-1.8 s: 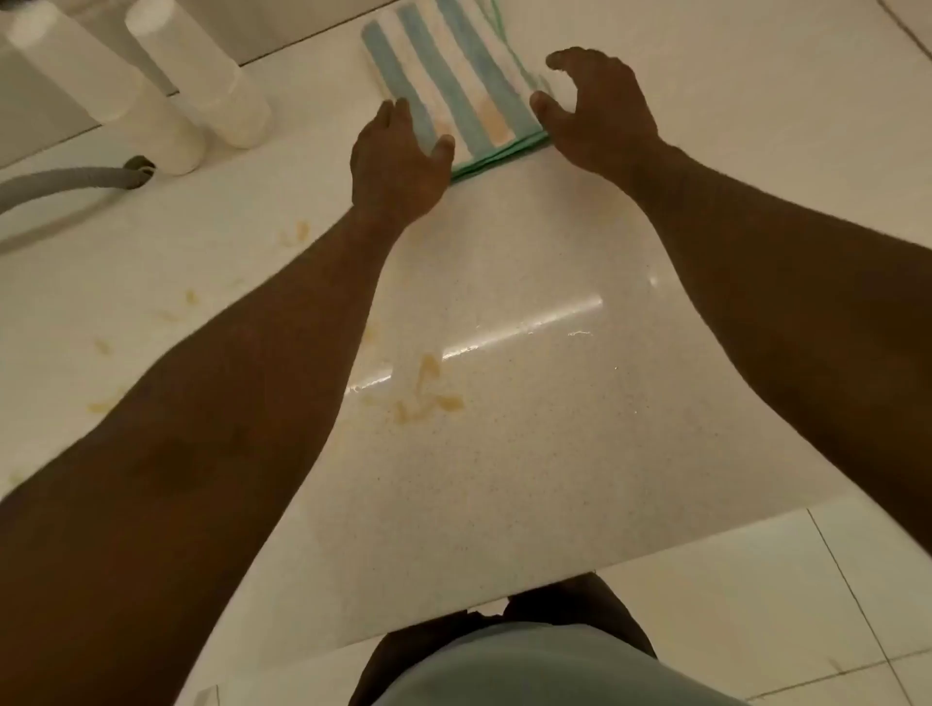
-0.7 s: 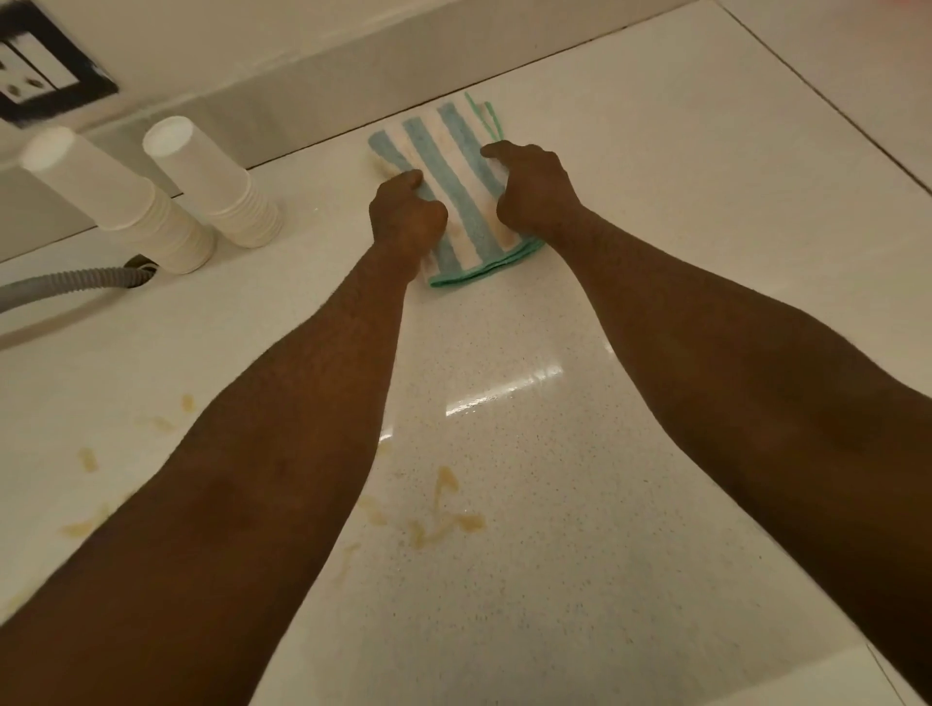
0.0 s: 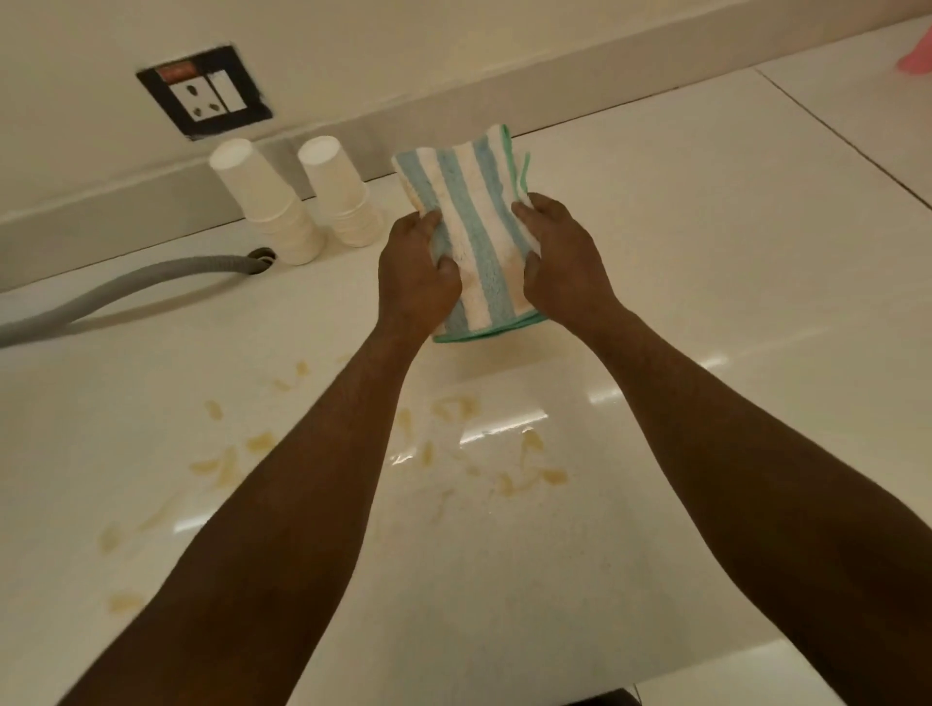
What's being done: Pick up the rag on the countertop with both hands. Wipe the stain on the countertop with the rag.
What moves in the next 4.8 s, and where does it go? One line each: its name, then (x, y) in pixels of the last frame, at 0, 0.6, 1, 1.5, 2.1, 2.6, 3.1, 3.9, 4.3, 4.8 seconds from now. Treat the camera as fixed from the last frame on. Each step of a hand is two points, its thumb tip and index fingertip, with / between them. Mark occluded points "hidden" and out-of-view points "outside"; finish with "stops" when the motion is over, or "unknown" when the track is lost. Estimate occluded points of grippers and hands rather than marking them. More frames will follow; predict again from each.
blue and white striped rag: (475, 240) (493, 312) (499, 309) (501, 298) (466, 317) (442, 319) (453, 303) (385, 362) (408, 325) (408, 359)
left hand: (445, 256)/(430, 210) (433, 330)/(425, 300) (268, 351)/(250, 323) (138, 405)/(110, 387) (106, 431)/(95, 410) (118, 420)/(97, 405) stops
right hand: (530, 256)/(521, 202) (532, 312)/(536, 272) (443, 305)/(468, 255) (455, 290)/(471, 251) (431, 309)/(431, 274) (403, 306)/(405, 272) (413, 296)/(416, 263) (355, 357)/(348, 322) (365, 317)/(368, 283) (379, 350)/(371, 316)

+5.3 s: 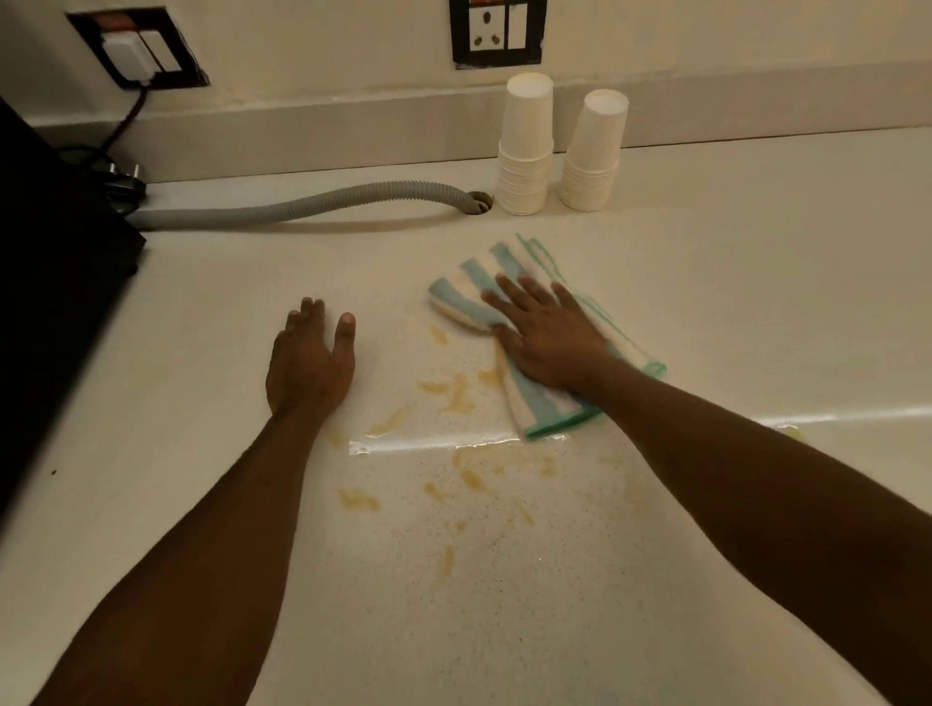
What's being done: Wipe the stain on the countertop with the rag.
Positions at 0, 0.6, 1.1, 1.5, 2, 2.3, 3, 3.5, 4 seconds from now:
blue and white striped rag: (539, 335) (504, 294) (530, 328) (399, 339) (461, 326) (370, 373) (474, 358) (679, 327) (809, 377)
left hand: (343, 323)/(313, 302) (267, 356)/(237, 335) (269, 354)/(240, 334) (257, 349)/(236, 333) (224, 414)/(203, 385) (213, 413)/(205, 384) (299, 373)/(276, 344) (346, 363)/(305, 334) (522, 330)/(503, 295)
right hand: (504, 329)/(493, 293) (457, 288)/(457, 256) (490, 319)/(475, 285) (355, 334)/(345, 301) (414, 316)/(405, 283) (325, 372)/(309, 340) (447, 354)/(432, 318) (647, 308)/(648, 276) (783, 355)/(776, 316)

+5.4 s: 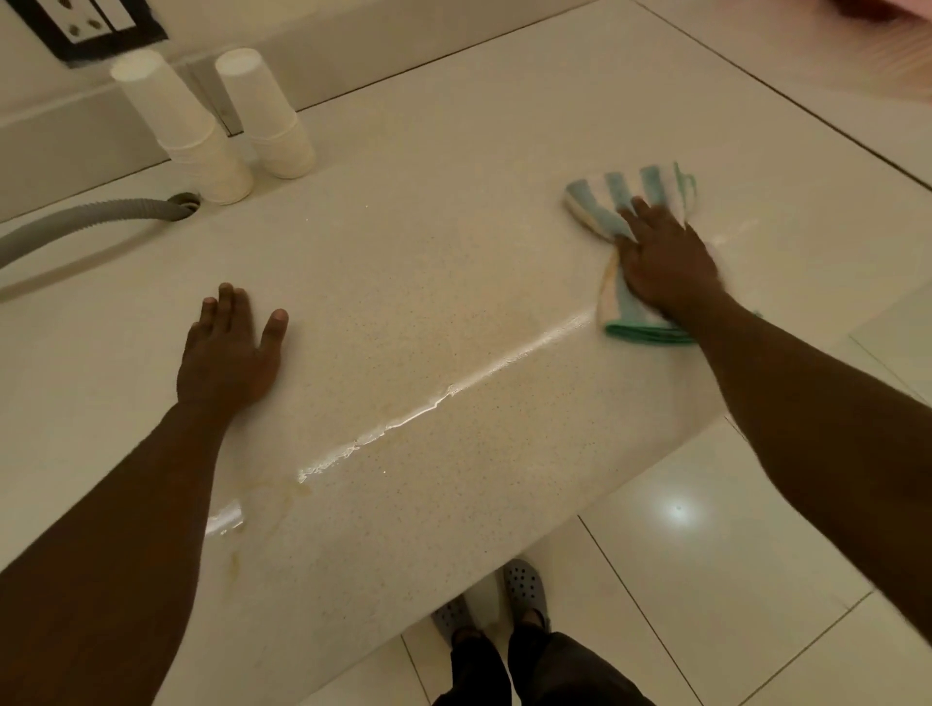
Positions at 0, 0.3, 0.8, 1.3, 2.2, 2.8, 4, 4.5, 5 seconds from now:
blue and white striped rag: (655, 255) (510, 338) (587, 263) (533, 376) (481, 317) (461, 353) (351, 415) (267, 457) (389, 368)
left hand: (279, 318)/(234, 293) (281, 317)/(234, 293) (282, 316)/(235, 292) (267, 319)/(229, 298) (237, 378)/(189, 348) (234, 379)/(187, 349) outside stops
right hand: (614, 238)/(619, 208) (473, 331)/(460, 291) (542, 256)/(544, 221) (494, 372)/(474, 328) (431, 317)/(422, 279) (407, 355)/(389, 316) (307, 410)/(291, 368) (206, 472)/(194, 421) (335, 367)/(340, 323)

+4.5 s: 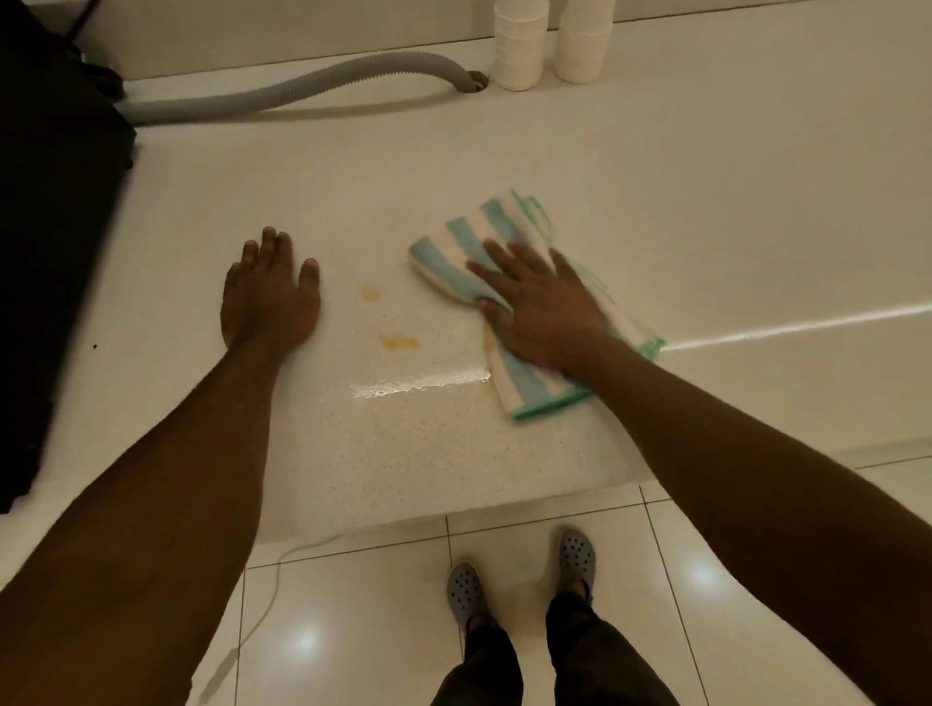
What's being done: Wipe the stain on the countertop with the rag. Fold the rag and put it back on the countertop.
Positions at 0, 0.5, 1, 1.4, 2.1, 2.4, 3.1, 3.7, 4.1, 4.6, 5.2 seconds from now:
blue and white striped rag: (527, 306) (647, 270) (596, 380) (615, 288) (409, 274) (390, 331) (533, 425) (867, 366) (642, 414) (442, 447) (353, 499)
left hand: (307, 265)/(278, 236) (306, 264)/(276, 236) (304, 267)/(283, 243) (292, 318)/(262, 283) (276, 311)/(244, 274) (246, 333)/(226, 305) (277, 412)/(250, 393) (296, 416)/(262, 402) (286, 416)/(254, 390) (221, 428)/(214, 402) (293, 485)/(243, 465)
right hand: (483, 297)/(475, 255) (603, 251)/(610, 217) (562, 370)/(546, 323) (583, 269)/(589, 232) (364, 279)/(346, 247) (348, 345)/(317, 316) (514, 441)/(464, 427) (832, 340)/(827, 301) (605, 400)/(604, 348) (397, 442)/(387, 387) (325, 492)/(321, 426)

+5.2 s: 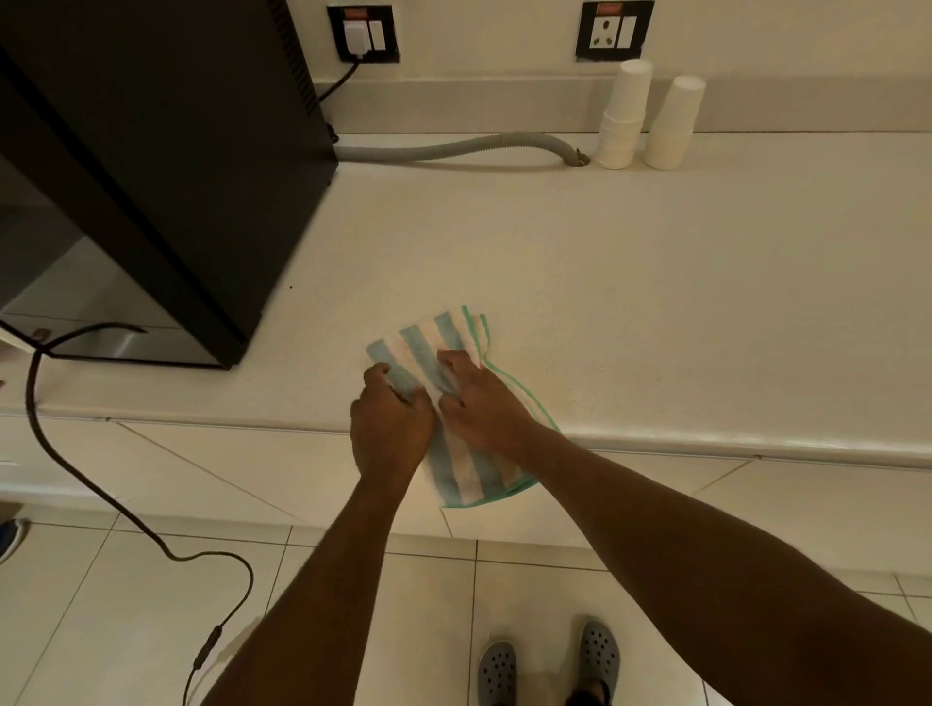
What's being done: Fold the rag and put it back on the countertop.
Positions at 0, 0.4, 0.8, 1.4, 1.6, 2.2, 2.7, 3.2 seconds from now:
blue and white striped rag: (454, 409) (459, 405) (444, 393) (667, 244) (773, 207) (873, 151) (821, 185) (813, 188)
left hand: (418, 385)/(386, 367) (451, 402)/(426, 369) (426, 384)/(405, 345) (654, 229)/(637, 181) (759, 185)/(744, 139) (859, 131)/(840, 104) (801, 164)/(787, 155) (813, 183)/(787, 159)
right hand: (440, 394)/(442, 354) (452, 394)/(456, 373) (452, 377)/(441, 348) (715, 236)/(712, 197) (817, 196)/(822, 162) (911, 144)/(912, 122) (848, 171)/(844, 166) (824, 180)/(838, 162)

